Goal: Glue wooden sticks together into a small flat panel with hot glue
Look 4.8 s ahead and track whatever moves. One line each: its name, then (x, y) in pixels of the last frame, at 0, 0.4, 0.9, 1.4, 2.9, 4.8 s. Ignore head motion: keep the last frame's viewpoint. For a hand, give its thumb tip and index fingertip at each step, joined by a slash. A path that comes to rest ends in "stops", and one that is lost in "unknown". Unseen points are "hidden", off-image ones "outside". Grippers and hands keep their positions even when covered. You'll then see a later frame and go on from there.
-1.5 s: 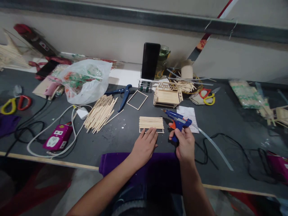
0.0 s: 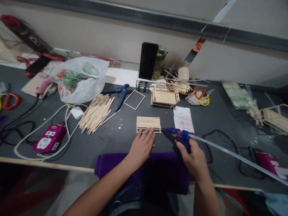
blue hot glue gun: (180, 136) (178, 135) (179, 134) (178, 134) (156, 128) hidden
right hand: (179, 142)/(179, 135) (177, 141)/(178, 134) (178, 141)/(179, 134) (177, 141)/(180, 134) (157, 135)/(157, 128) unknown

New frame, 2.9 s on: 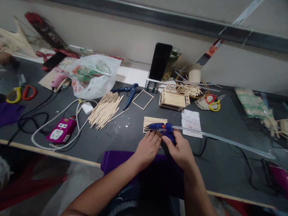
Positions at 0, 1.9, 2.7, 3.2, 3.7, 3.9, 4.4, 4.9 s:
blue hot glue gun: (164, 129) hidden (183, 122) stops
thin wooden stick: (118, 115) (118, 115) (118, 115) (118, 115) (118, 115) (118, 115) (118, 115) (126, 119)
left hand: (161, 146)/(162, 136) (161, 146)/(162, 135) (160, 144)/(162, 134) (160, 145)/(161, 134) (158, 143)/(159, 135) (159, 144)/(160, 136) (119, 118)/(117, 119) (122, 119)/(122, 121)

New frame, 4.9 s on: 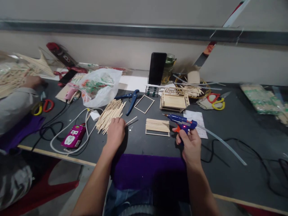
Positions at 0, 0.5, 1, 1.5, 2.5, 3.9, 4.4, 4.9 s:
blue hot glue gun: (183, 123) (184, 122) (183, 122) (182, 122) (189, 130) (189, 140) stops
thin wooden stick: (129, 123) (161, 132) (160, 131) (157, 131) stops
left hand: (125, 123)/(126, 126) (156, 134)/(156, 136) (156, 132)/(156, 133) (165, 146)/(164, 136) stops
right hand: (180, 128)/(181, 126) (181, 128)/(182, 126) (180, 128)/(181, 126) (179, 129)/(180, 126) (186, 135)/(188, 130) (187, 146)/(189, 139) stops

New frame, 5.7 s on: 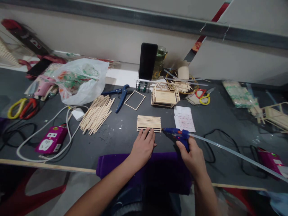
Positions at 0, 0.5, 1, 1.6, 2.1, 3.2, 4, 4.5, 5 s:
blue hot glue gun: (180, 135) (180, 135) (180, 135) (181, 136) (183, 135) (153, 128) (153, 128) (153, 128) (157, 125)
right hand: (179, 141)/(180, 136) (179, 141)/(180, 136) (179, 141)/(181, 136) (179, 142)/(181, 137) (181, 141)/(183, 135) (155, 134)/(155, 127) (154, 133)/(155, 127) (155, 134)/(155, 127) (157, 131)/(158, 126)

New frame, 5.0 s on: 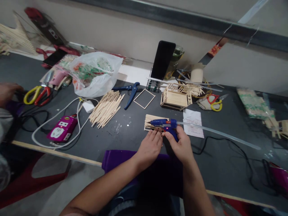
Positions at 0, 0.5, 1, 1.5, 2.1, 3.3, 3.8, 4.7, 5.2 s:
blue hot glue gun: (166, 125) (181, 121) (182, 120) (182, 121) (184, 122) (188, 122) (186, 121) stops
left hand: (162, 143)/(163, 134) (162, 143)/(162, 134) (162, 143)/(162, 134) (162, 143)/(162, 133) (106, 121)/(105, 123) (151, 130)/(151, 131) (154, 132)/(155, 130) (163, 145)/(162, 133) (162, 144)/(162, 133)
right hand: (166, 132)/(167, 126) (179, 128)/(179, 123) (180, 127)/(180, 123) (179, 127)/(179, 123) (180, 128)/(181, 125) (184, 127)/(185, 125) (183, 127)/(183, 125) stops

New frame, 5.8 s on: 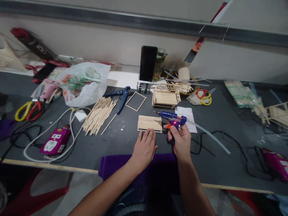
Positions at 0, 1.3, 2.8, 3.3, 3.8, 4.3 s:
blue hot glue gun: (174, 119) (180, 136) stops
right hand: (171, 125)/(172, 123) (179, 141)/(182, 135) (179, 141)/(181, 137) stops

